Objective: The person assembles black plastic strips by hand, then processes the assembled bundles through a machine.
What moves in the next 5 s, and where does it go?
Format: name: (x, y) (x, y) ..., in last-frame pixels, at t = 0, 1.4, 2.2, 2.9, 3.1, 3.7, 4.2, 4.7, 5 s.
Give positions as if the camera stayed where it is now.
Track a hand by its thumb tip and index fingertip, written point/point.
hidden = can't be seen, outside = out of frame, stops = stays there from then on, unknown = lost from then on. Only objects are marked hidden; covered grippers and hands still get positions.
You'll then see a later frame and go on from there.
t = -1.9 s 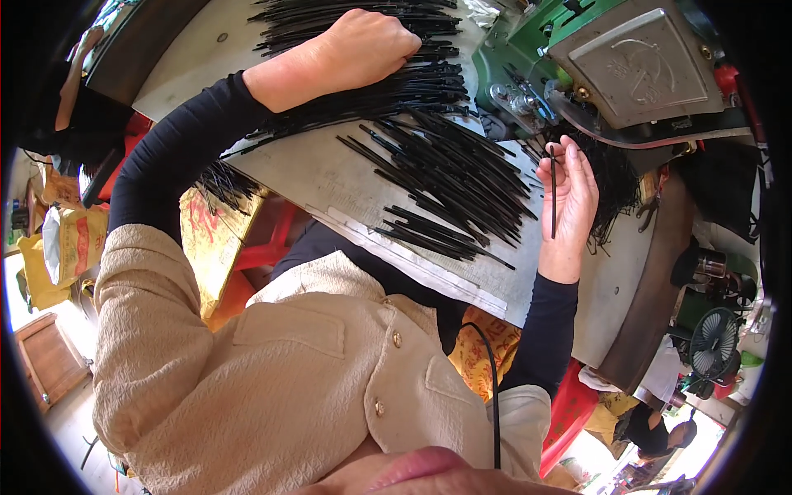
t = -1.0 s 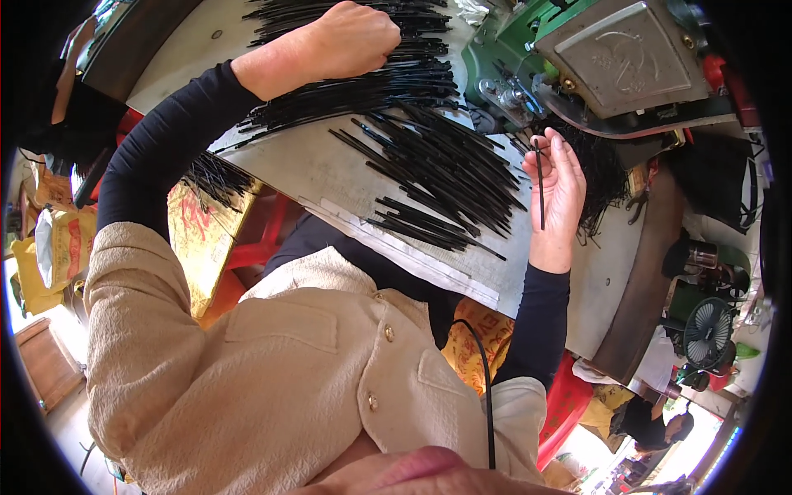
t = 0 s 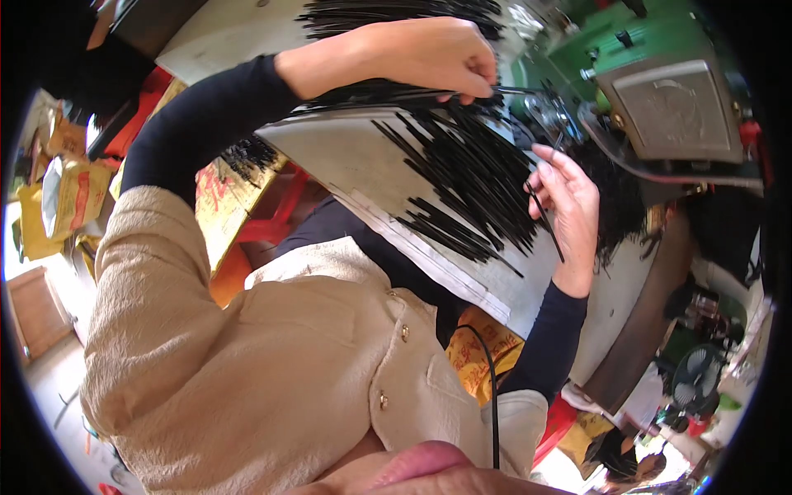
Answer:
long folding black strip assembly: (464, 90) (476, 116) (477, 105) (477, 128) (481, 139) (530, 146) (557, 105) (557, 110) (567, 115)
left hand: (486, 92)/(477, 90) (519, 111)/(509, 122) (522, 105)/(511, 118) (522, 128)/(512, 136) (518, 144)/(506, 150) (537, 158)/(513, 158) (552, 93)/(534, 103) (544, 94)/(526, 100) (557, 100)/(535, 102)
right hand: (544, 163)/(534, 149) (551, 150)/(539, 134) (550, 147)/(534, 132) (520, 174)/(507, 171) (522, 163)/(513, 157) (575, 164)/(556, 143) (600, 151)/(588, 141) (604, 154)/(591, 142) (608, 159)/(601, 147)

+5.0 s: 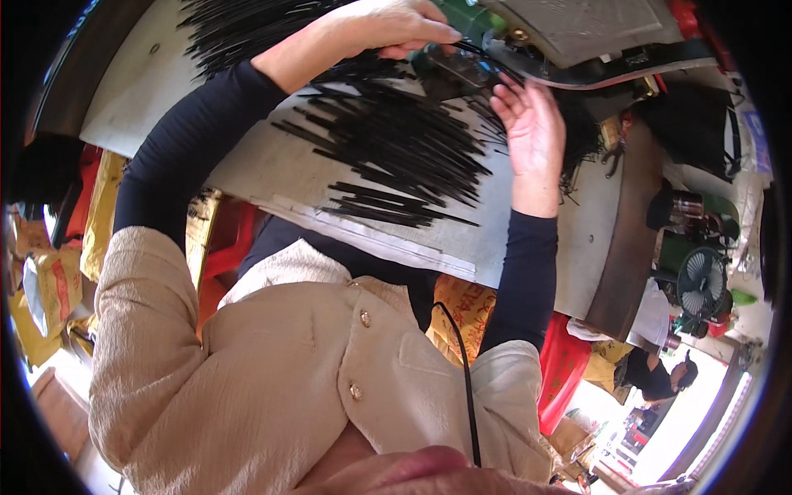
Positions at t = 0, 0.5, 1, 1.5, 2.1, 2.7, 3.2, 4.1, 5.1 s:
short black strip with wire tip: hidden hidden (460, 194) (454, 193) (456, 185) (451, 184) (455, 183) (447, 177) hidden
long folding black strip assembly: (476, 52) (477, 96) (450, 146) (448, 146) (453, 139) (448, 138) (439, 145) (428, 138) hidden
left hand: (457, 40)/(438, 50) (411, 70)/(399, 63) (440, 56)/(434, 50) (448, 52)/(456, 52) (463, 50)/(469, 47) (464, 52)/(448, 65) (464, 61)/(455, 80) (468, 54)/(451, 77) (422, 100)/(421, 89)
right hand: (535, 84)/(525, 74) (474, 114)/(476, 102) (453, 115)/(443, 96) (451, 113)/(442, 96) (462, 100)/(453, 85) (462, 96)/(454, 90) (466, 86)/(456, 80) (462, 77)/(450, 79) (571, 188)/(578, 176)

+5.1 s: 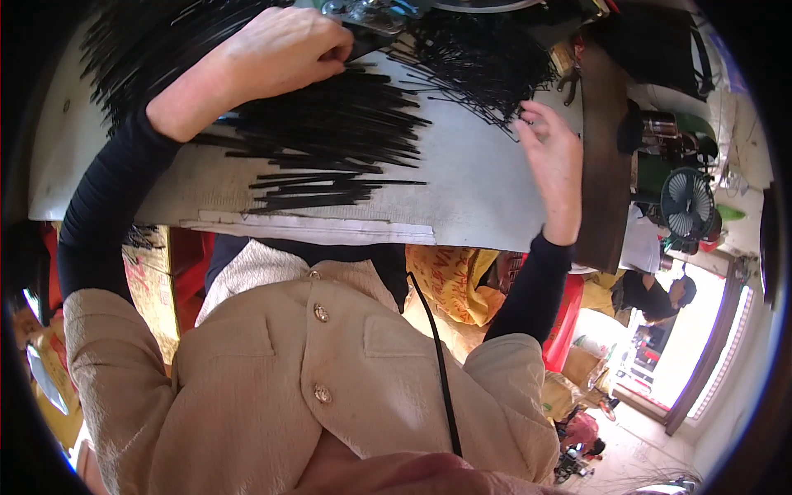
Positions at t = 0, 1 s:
left hand: (337, 63)/(333, 52) (355, 29)/(355, 31)
right hand: (528, 123)/(534, 109) (444, 44)/(449, 41)

